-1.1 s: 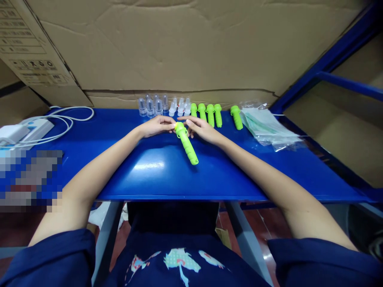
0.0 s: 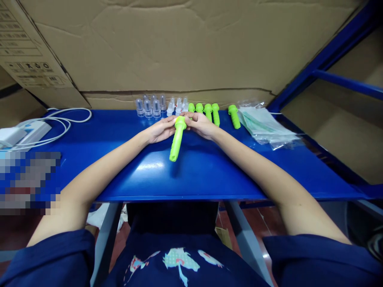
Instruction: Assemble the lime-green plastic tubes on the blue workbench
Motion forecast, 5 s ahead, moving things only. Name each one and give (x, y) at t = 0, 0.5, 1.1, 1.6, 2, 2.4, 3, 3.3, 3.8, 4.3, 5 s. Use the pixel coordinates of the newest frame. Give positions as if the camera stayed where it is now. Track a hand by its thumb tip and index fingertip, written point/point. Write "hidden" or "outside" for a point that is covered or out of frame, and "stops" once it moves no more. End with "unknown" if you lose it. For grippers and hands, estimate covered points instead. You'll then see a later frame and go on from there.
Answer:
lime-green plastic tube: (177, 138) (172, 136) (170, 138) (171, 138) (171, 139) (171, 140) (171, 143) stops
left hand: (180, 121)/(181, 121) (179, 118)/(180, 118) (179, 116)/(181, 122) (178, 118)/(180, 122) (178, 119)/(179, 122) (178, 119)/(180, 123) (173, 119)/(178, 123) (175, 118)/(177, 121) (175, 118)/(175, 118) (170, 117)/(174, 122) (171, 120)/(175, 123)
right hand: (184, 120)/(183, 123) (181, 118)/(182, 123) (178, 124)/(183, 124) (175, 124)/(183, 123) (176, 126)/(182, 124) (175, 126)/(180, 124) (174, 128)/(179, 126) (174, 127)/(180, 125) (175, 125)/(180, 127) (177, 123)/(178, 128) (172, 127)/(178, 129)

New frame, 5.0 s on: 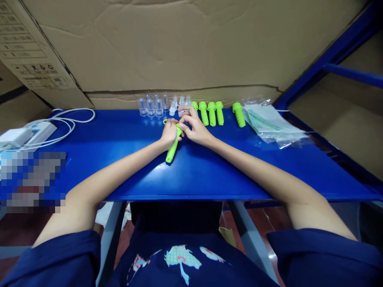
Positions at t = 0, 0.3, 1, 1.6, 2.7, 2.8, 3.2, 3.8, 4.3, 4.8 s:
lime-green plastic tube: (174, 143) (175, 141) (176, 139) (173, 136) (186, 126) (186, 126) (186, 127) stops
left hand: (174, 119)/(178, 122) (175, 115)/(178, 114) (177, 112)/(174, 106) (165, 109)/(166, 108) (181, 109)/(177, 110) (181, 109)/(177, 110) (180, 111)/(178, 112) (183, 116)/(177, 112) stops
right hand: (175, 125)/(181, 128) (182, 123)/(186, 126) (181, 120)/(182, 128) (172, 133)/(178, 118) (175, 131)/(180, 126) (175, 131)/(180, 127) (175, 132)/(181, 129) stops

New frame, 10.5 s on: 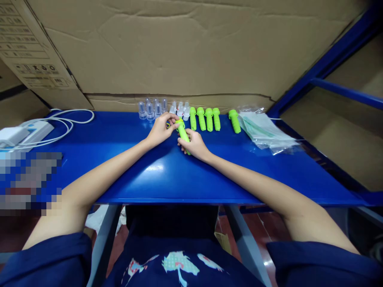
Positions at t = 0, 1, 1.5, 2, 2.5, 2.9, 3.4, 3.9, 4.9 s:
lime-green plastic tube: (184, 136) (183, 135) (183, 135) (183, 134) (183, 132) (184, 132) (187, 127) (188, 126) (184, 132)
left hand: (177, 125)/(178, 120) (177, 125)/(177, 122) (177, 125)/(176, 123) (177, 124)/(176, 121) (181, 121)/(175, 119) (181, 120)/(176, 120) (186, 122)/(181, 123) (188, 123)/(182, 122) (184, 121)/(175, 117)
right hand: (178, 140)/(179, 136) (178, 140)/(179, 136) (178, 140)/(178, 136) (176, 139)/(179, 135) (174, 137)/(178, 134) (174, 137)/(179, 134) (175, 134)/(180, 129) (177, 132)/(180, 126) (176, 133)/(179, 131)

